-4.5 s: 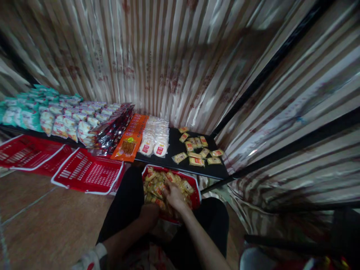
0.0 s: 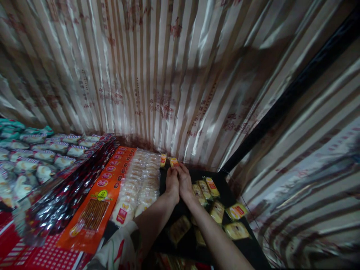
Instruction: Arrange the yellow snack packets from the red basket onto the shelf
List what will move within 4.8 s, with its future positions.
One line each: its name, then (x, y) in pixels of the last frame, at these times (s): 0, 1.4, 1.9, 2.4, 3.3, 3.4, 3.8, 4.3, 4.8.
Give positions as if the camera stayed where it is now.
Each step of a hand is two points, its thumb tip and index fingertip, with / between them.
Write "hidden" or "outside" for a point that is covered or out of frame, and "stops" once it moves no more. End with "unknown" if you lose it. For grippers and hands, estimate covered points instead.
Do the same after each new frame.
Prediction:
yellow snack packet: (174, 163) hidden (164, 163) (163, 166) stops
clear pack of white rice crackers: (148, 192) (148, 192) (148, 192) (148, 192) (148, 200) (147, 200) (146, 200) (144, 202) (142, 206)

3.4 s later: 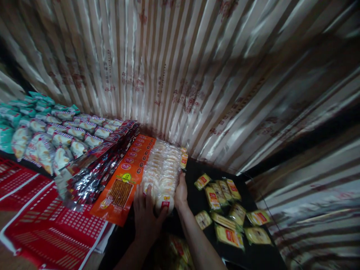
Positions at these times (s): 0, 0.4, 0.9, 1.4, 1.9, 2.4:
yellow snack packet: (203, 220) (203, 220) (203, 220) (204, 226) (201, 228) (205, 218)
left hand: (162, 204)/(150, 186) (165, 208)/(156, 190) (164, 211)/(157, 193) (195, 245)/(199, 228) (194, 238)/(194, 230) (198, 222)/(199, 222)

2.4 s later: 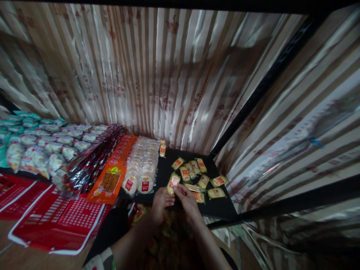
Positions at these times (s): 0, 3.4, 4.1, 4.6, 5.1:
yellow snack packet: (173, 184) (161, 151) stops
yellow snack packet: (178, 164) (173, 163) (168, 157) (163, 155) (162, 158)
left hand: (168, 188)/(171, 189) (169, 176)/(168, 172) (166, 165)/(167, 161) (164, 166)/(164, 162) (162, 165)/(163, 162)
right hand: (174, 187)/(174, 185) (177, 163)/(171, 163) (166, 159)/(168, 160) (161, 157)/(165, 156) (164, 159)/(164, 159)

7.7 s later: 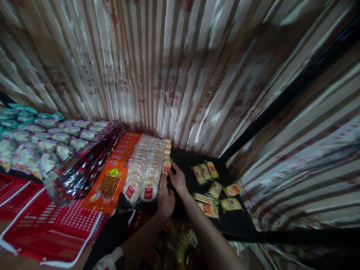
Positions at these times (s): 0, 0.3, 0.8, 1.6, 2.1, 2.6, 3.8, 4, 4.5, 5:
yellow snack packet: (209, 210) (209, 210) (209, 210) (211, 217) (202, 223) (182, 205) (167, 174) stops
yellow snack packet: (205, 199) (205, 199) (205, 199) (205, 199) (205, 199) (205, 199) (205, 199) (205, 199) (200, 206) (194, 216)
right hand: (170, 169)/(170, 162) (169, 169)/(169, 161) (173, 173)/(173, 165) (217, 216)/(217, 209) (206, 222)/(206, 210) (185, 206)/(186, 194) (169, 178)/(169, 169) (169, 178)/(169, 169) (202, 207)/(197, 200) (205, 230)/(196, 217)

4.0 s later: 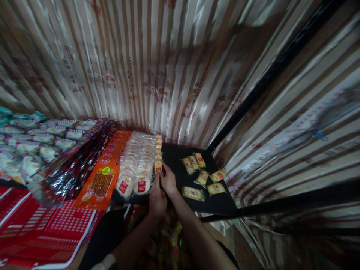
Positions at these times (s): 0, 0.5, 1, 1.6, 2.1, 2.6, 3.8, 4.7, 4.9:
yellow snack packet: (193, 194) (189, 193) (184, 201) (175, 199) (171, 185) (161, 172) (158, 172) (157, 170) (157, 170)
yellow snack packet: (202, 178) (202, 178) (202, 178) (202, 178) (202, 178) (202, 178) (202, 178) (184, 187) (179, 197)
left hand: (161, 194)/(159, 175) (171, 197)/(171, 198) (177, 218)/(180, 197) (172, 206)/(173, 200) (164, 203)/(164, 188) (161, 199)/(162, 182) (159, 199)/(160, 180) (169, 219)/(175, 201) (169, 221)/(172, 201)
right hand: (161, 171)/(161, 163) (191, 193)/(187, 187) (194, 213)/(186, 203) (185, 206)/(185, 196) (172, 192)/(171, 189) (163, 177)/(163, 172) (160, 177)/(160, 168) (184, 209)/(174, 202) (181, 219)/(171, 216)

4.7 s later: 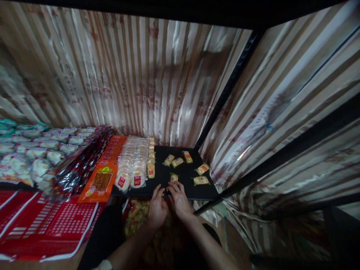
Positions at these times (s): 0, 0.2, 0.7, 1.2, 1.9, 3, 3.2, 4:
yellow snack packet: (174, 178) (169, 187) (163, 194) (161, 185) (153, 172) (151, 171) stops
left hand: (161, 203)/(166, 189) (161, 205)/(163, 189) (164, 200)/(164, 192) (157, 196)/(158, 187) (151, 193)/(152, 180) (152, 191)/(153, 176) (152, 195)/(154, 179) (151, 190)/(153, 177)
right hand: (173, 195)/(165, 190) (170, 201)/(162, 200) (165, 190)/(165, 182) (159, 187)/(160, 185) (153, 175)/(154, 170) (153, 176)/(155, 167) (154, 176)/(154, 168) (158, 161)/(153, 159)

